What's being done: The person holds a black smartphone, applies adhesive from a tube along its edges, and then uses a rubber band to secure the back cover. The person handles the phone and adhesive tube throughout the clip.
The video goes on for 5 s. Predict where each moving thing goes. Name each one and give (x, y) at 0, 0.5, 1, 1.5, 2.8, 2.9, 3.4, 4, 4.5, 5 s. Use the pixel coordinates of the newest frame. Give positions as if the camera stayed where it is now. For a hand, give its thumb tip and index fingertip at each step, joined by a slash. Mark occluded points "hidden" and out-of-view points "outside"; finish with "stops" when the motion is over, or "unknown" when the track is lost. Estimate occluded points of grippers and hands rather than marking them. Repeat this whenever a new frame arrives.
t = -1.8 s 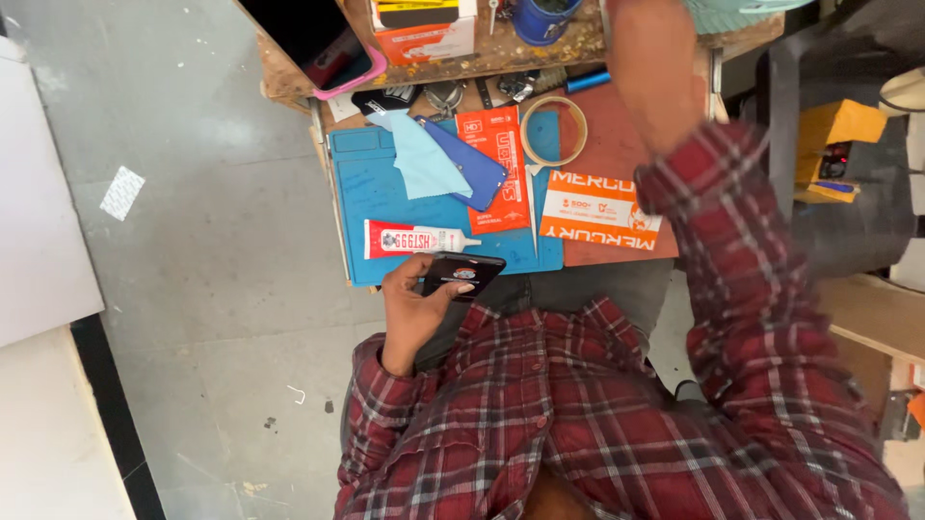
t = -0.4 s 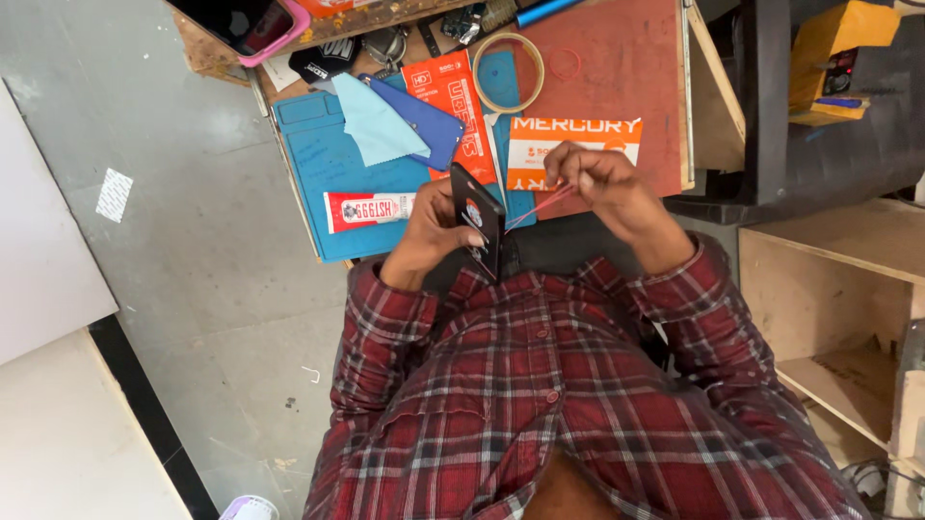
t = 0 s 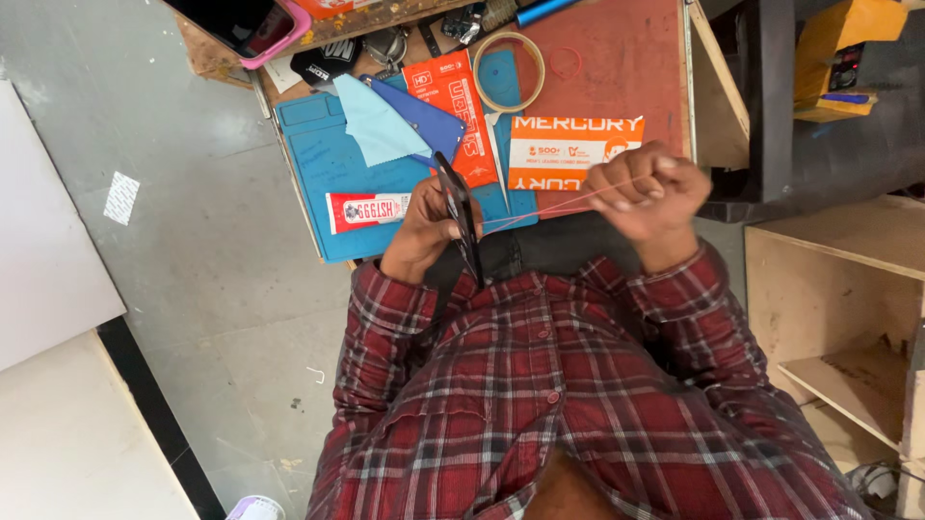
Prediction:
black smartphone: (460, 217) (504, 203) (523, 213) (493, 207) (536, 219) (536, 217) (520, 218) (526, 226) (521, 227) (501, 198)
red rubber band: (556, 205) (577, 178) (534, 214) (534, 192) (550, 222) (547, 220) (531, 204) (535, 202) (529, 197) (476, 180)
left hand: (463, 231)/(465, 197) (512, 215)/(501, 191) (506, 228)/(518, 201) (494, 203)/(485, 182) (526, 235)/(533, 204) (527, 235)/(528, 206) (519, 223)/(512, 205) (527, 226)/(525, 205) (523, 226)/(522, 203) (497, 198)/(471, 167)
right hand: (666, 162)/(658, 197) (567, 185)/(573, 158) (524, 277)/(523, 184) (606, 195)/(615, 216) (548, 272)/(531, 195) (547, 256)/(534, 197) (590, 189)/(603, 174) (575, 201)/(586, 200) (565, 202)/(578, 201) (545, 225)/(546, 204)

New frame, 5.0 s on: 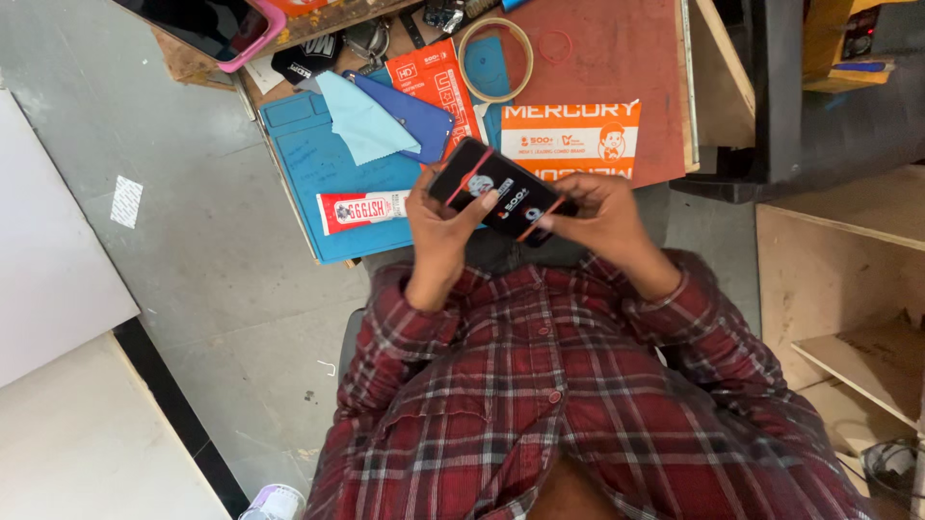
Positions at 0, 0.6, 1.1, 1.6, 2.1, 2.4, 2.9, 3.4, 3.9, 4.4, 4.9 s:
black smartphone: (496, 194) (509, 190) (514, 193) (480, 183) (476, 175) (521, 188) (527, 194) (523, 189) (500, 190) (422, 220) (431, 205)
red rubber band: (468, 176) (497, 236) (481, 236) (464, 236) (479, 217) hidden hidden hidden (490, 235) (444, 244) (457, 239)
red rubber band: (554, 46) (554, 46) (523, 152) (540, 183) (570, 203) (573, 218) (537, 192) (533, 186) (509, 175) (416, 211) (423, 189)
left hand: (491, 194)/(463, 163) (514, 183)/(509, 168) (508, 192)/(500, 169) (477, 173)/(463, 141) (466, 160)/(448, 130) (510, 186)/(497, 161) (520, 203)/(526, 179) (520, 191)/(503, 164) (501, 211)/(494, 193) (440, 223)/(426, 209) (445, 213)/(436, 197)
right hand: (543, 219)/(543, 197) (560, 69)/(565, 45) (550, 148)/(550, 148) (568, 232)/(598, 200) (725, 217)/(697, 148) (585, 267)/(547, 147) (534, 231)/(526, 180) (561, 202)/(562, 154) (531, 207)/(524, 164) outside outside

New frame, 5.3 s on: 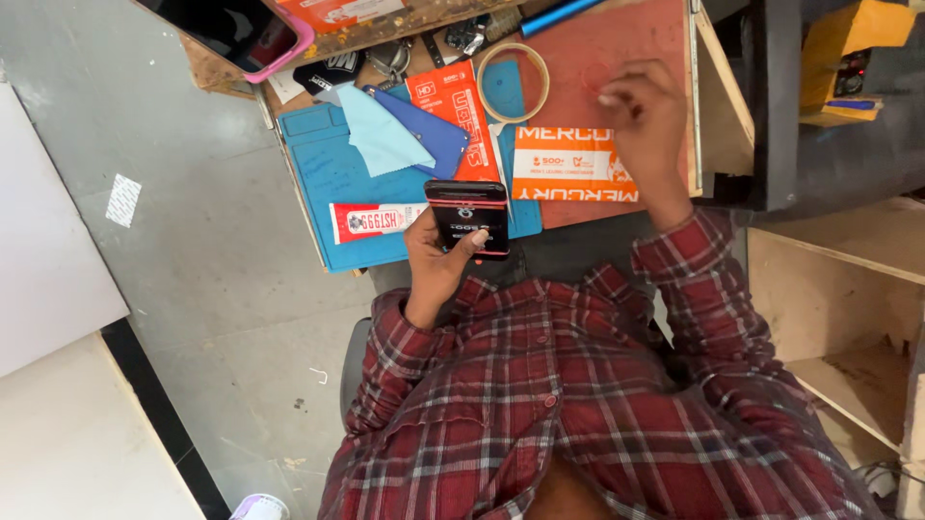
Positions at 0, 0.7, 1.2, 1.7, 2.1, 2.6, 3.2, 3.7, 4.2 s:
black smartphone: (468, 220) (493, 222) (524, 238) (472, 201) (519, 237) (522, 252) (525, 227) (518, 206) (547, 233)
red rubber band: (490, 253) (501, 279) (495, 265) (490, 252) (513, 273) hidden hidden (537, 250) hidden
red rubber band: (467, 204) (490, 197) (542, 228) (464, 174) (526, 232) (535, 228) (545, 223) (506, 184) hidden
red rubber band: (570, 85) (559, 207) (584, 221) (610, 235) (584, 265) (531, 241) (514, 231) (521, 210) hidden
left hand: (484, 228)/(474, 212) (494, 242)/(501, 213) (504, 255)/(498, 220) (478, 218)/(475, 193) (517, 256)/(520, 227) (507, 258)/(510, 237) (505, 243)/(495, 229) (512, 223)/(511, 200) (537, 253)/(520, 229)
right hand: (609, 96)/(607, 90) (644, 174)/(625, 195) (620, 331)/(588, 266) (777, 263)/(765, 263) (628, 278)/(572, 184) (525, 301)/(513, 206) (582, 232)/(585, 194) (552, 230)/(551, 216) (567, 228)/(559, 209)

